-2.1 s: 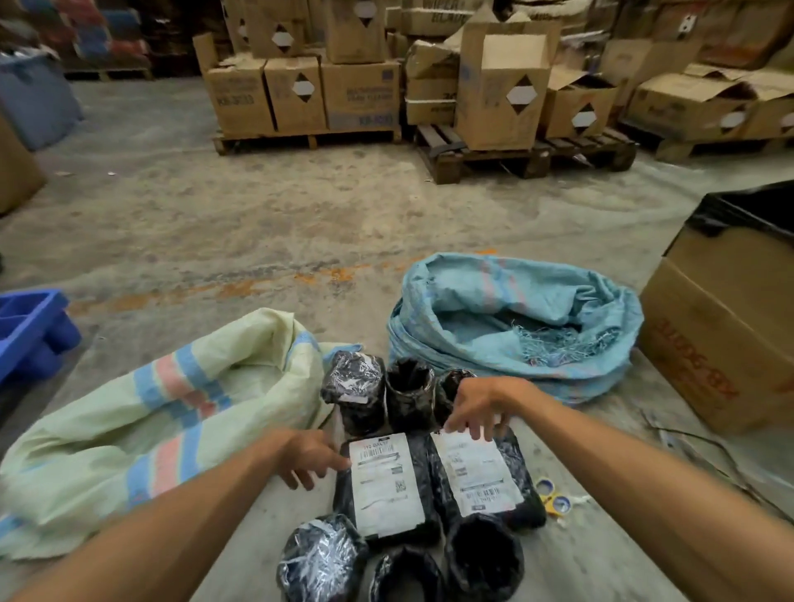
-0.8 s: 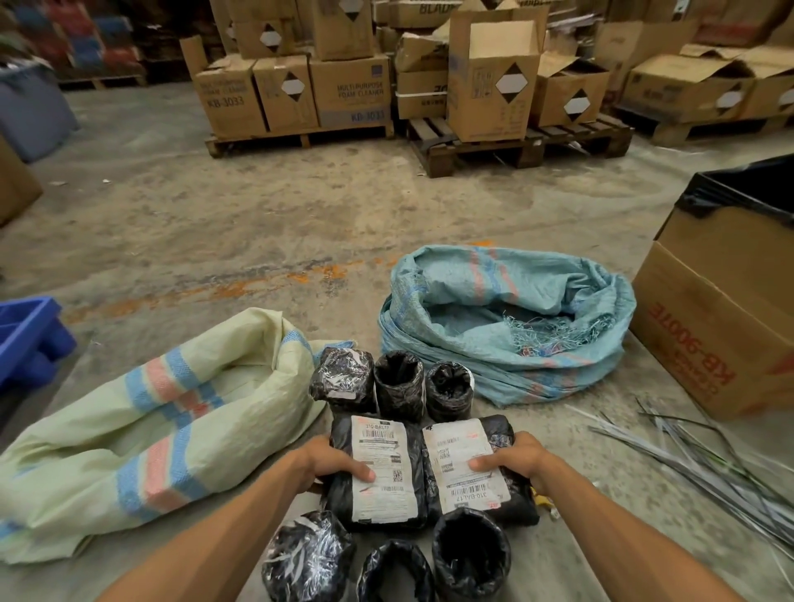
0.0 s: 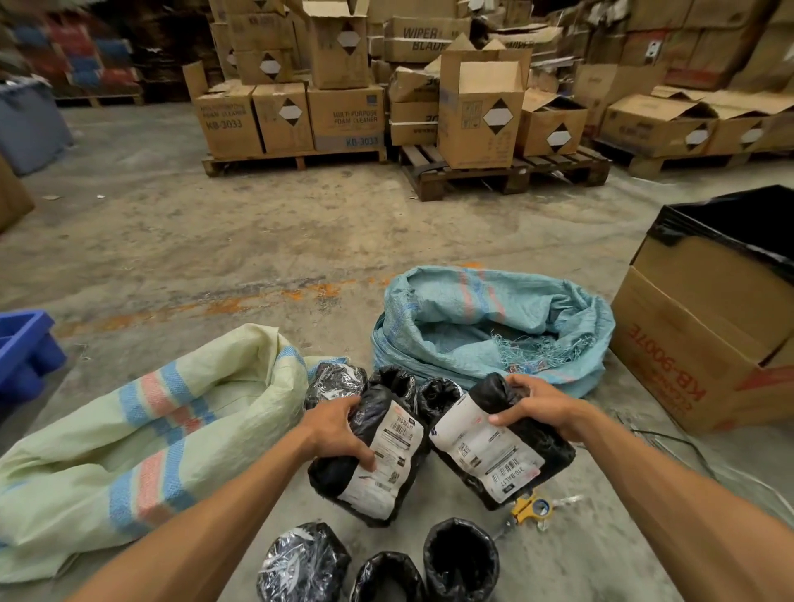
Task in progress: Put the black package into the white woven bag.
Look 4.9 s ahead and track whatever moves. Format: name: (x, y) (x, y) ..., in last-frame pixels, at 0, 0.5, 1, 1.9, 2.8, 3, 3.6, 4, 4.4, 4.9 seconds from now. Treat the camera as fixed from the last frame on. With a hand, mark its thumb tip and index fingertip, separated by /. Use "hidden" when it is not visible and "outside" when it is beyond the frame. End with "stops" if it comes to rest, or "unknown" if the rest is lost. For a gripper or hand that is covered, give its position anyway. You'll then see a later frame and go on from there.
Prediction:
flat black package with white label: (370, 456) (287, 375) (135, 400) (122, 425) (139, 434) (132, 423) (119, 436) (127, 433) (132, 431) (133, 433)
flat black package with white label: (499, 441) (433, 347) (272, 343) (249, 409) (246, 407) (255, 406) (255, 406) (238, 409) stops
left hand: (379, 465)/(369, 412) (281, 374)/(286, 347) (127, 382)/(110, 400) (116, 424)/(87, 435) (137, 449)/(92, 435) (124, 438)/(68, 404) (108, 453)/(54, 424) (161, 492)/(126, 434) (161, 490)/(136, 418) (138, 489)/(149, 420)
right hand: (488, 424)/(493, 395) (449, 316)/(440, 322) (282, 314)/(297, 312) (231, 377)/(253, 385) (197, 403)/(203, 387) (146, 440)/(167, 389) (142, 444)/(174, 394) (230, 441)/(225, 400) (240, 450)/(243, 383) (242, 451)/(248, 387)

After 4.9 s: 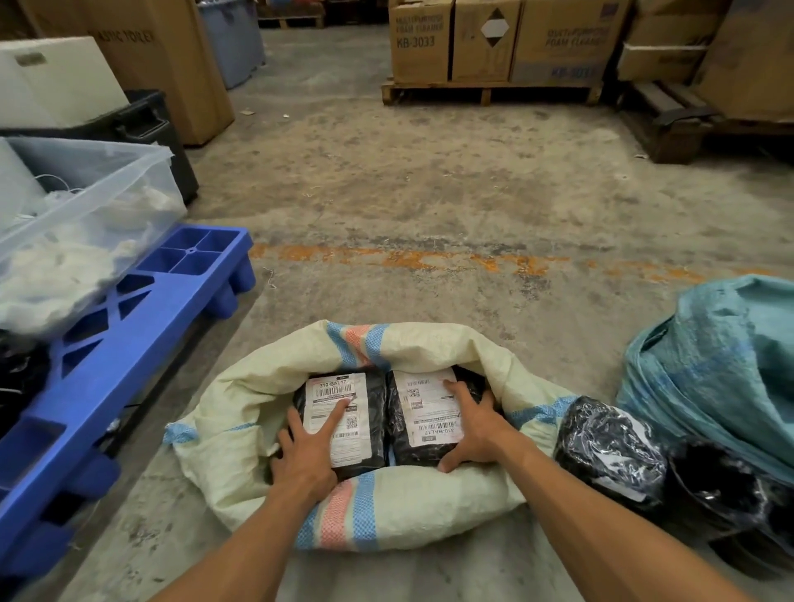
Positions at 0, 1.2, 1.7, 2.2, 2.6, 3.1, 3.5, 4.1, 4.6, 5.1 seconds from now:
flat black package with white label: (340, 422) (371, 477) stops
flat black package with white label: (432, 413) (438, 432) stops
round shiny black package: (610, 452) (610, 452) (619, 450) (567, 409) (369, 411) (354, 401) (357, 401) (351, 403) stops
round shiny black package: hidden outside outside outside (495, 438) (423, 397) stops
tall black wrapped cylinder: (710, 490) (710, 490) (710, 490) (710, 490) (710, 490) (710, 490) (710, 490) (710, 490) (709, 510) (756, 518)
left hand: (322, 471)/(342, 392) (592, 490)/(581, 437) (597, 500)/(627, 419) (571, 468)/(553, 364) (376, 468)/(352, 378) (354, 436)/(349, 369) (355, 441)/(346, 368) (576, 522)/(572, 481) outside outside
right hand: (442, 472)/(449, 382) outside/(702, 554) outside outside/(611, 569) (509, 500)/(510, 386) (399, 423)/(448, 371) (423, 430)/(460, 367) (710, 472)/(707, 418) (752, 548)/(728, 490) (761, 529)/(783, 506)

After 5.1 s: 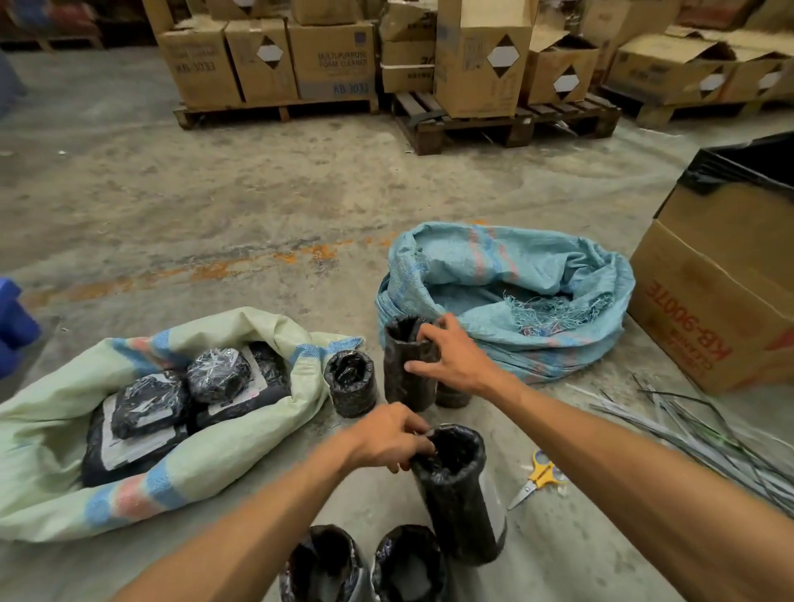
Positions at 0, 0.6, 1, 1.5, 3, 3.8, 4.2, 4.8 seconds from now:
tall black wrapped cylinder: (459, 493) (197, 377) (66, 424) (63, 435) (50, 428) (38, 443) (51, 443) (51, 443)
tall black wrapped cylinder: (411, 362) (312, 318) (250, 352) (260, 365) (263, 349) (262, 346) (261, 348) (265, 342)
white woven bag with stripes: (167, 422) (167, 422) (167, 422) (167, 422) (167, 422) (167, 422) (167, 422) (140, 401)
left hand: (429, 445)/(432, 455) (176, 340)/(165, 350) (35, 393)/(34, 401) (82, 389)/(25, 400) (83, 424)/outside (60, 391)/(31, 380) (156, 337)/(147, 334) (284, 342)/(267, 310)
right hand: (405, 366)/(421, 350) (298, 299)/(319, 274) (223, 327)/(252, 306) (238, 359)/(269, 331) (241, 355)/(269, 313) (246, 332)/(269, 313) (260, 327)/(280, 316) (301, 339)/(297, 333)

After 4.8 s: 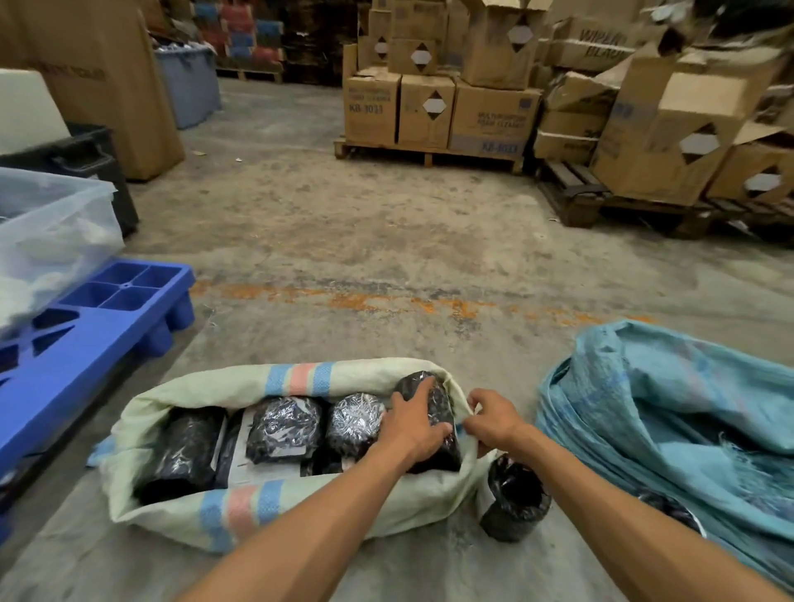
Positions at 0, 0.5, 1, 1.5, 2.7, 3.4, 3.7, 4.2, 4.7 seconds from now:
tall black wrapped cylinder: (429, 417) (426, 400) (435, 413) (434, 418) (439, 436) (439, 436) (439, 436) (439, 436) hidden
short black wrapped cylinder: (512, 498) (512, 498) (512, 498) (512, 498) (524, 507) (596, 511) (477, 413) (232, 408) (229, 435)
short black wrapped cylinder: (670, 514) (670, 514) (670, 514) (670, 514) (635, 536) (645, 487) (572, 411) (412, 387) (409, 404)
left hand: (448, 423)/(432, 376) (442, 408)/(421, 365) (475, 414)/(439, 383) (452, 428)/(439, 405) (528, 519)/(534, 482) (567, 452)/(581, 472) (488, 380)/(465, 371) (255, 386)/(228, 387) (250, 410)/(189, 393)
right hand: (468, 425)/(467, 417) (466, 383)/(463, 377) (480, 386)/(480, 380) (455, 390)/(470, 366) (632, 511)/(659, 493) (653, 505)/(686, 516) (589, 411)/(620, 378) (388, 379)/(424, 350) (386, 394)/(416, 368)

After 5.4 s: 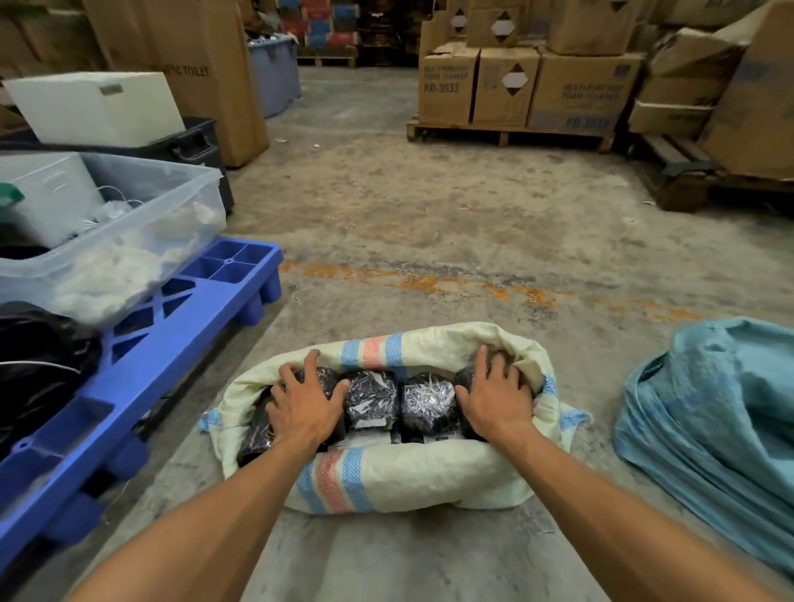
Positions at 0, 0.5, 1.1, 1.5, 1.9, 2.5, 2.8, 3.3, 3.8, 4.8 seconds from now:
short black cylinder with white label: hidden hidden outside outside (477, 489) (371, 380) (372, 379) (368, 386) stops
short black cylinder with white label: hidden hidden outside outside (708, 601) (424, 387) (421, 384) (431, 399) stops
left hand: (345, 379)/(315, 355) (443, 460)/(426, 453) outside outside (435, 434)/(421, 421) (384, 349)/(346, 354) (380, 349)/(354, 330) (286, 359)/(266, 359) (249, 440)/(240, 442) (229, 375)/(250, 387)
right hand: (456, 382)/(486, 344) (518, 412)/(519, 395) outside outside (561, 464)/(572, 410) (418, 347)/(452, 349) (413, 347)/(447, 342) (483, 356)/(510, 335) (551, 374)/(545, 404) (540, 373)/(549, 361)

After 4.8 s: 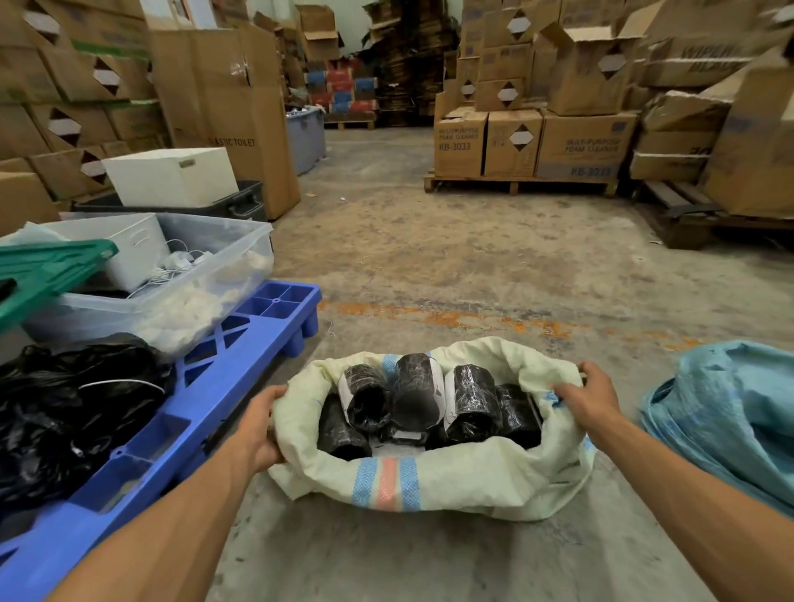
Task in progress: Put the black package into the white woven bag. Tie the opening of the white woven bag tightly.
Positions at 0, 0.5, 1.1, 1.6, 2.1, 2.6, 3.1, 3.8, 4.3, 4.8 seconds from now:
white woven bag with stripes: (428, 431) (438, 406) (475, 371) (491, 348) (676, 338) outside outside outside outside outside
left hand: (293, 390)/(308, 402) (301, 336)/(292, 339) (352, 285)/(351, 267) (415, 211)/(418, 242) (507, 126)/(529, 80) (645, 247)/(627, 252) (657, 247)/(671, 232) (628, 195)/(613, 192) (610, 35)/(586, 49) outside
right hand: (558, 390)/(565, 379) (596, 330)/(604, 347) (641, 265)/(637, 234) (725, 208)/(698, 204) outside outside outside outside outside unknown

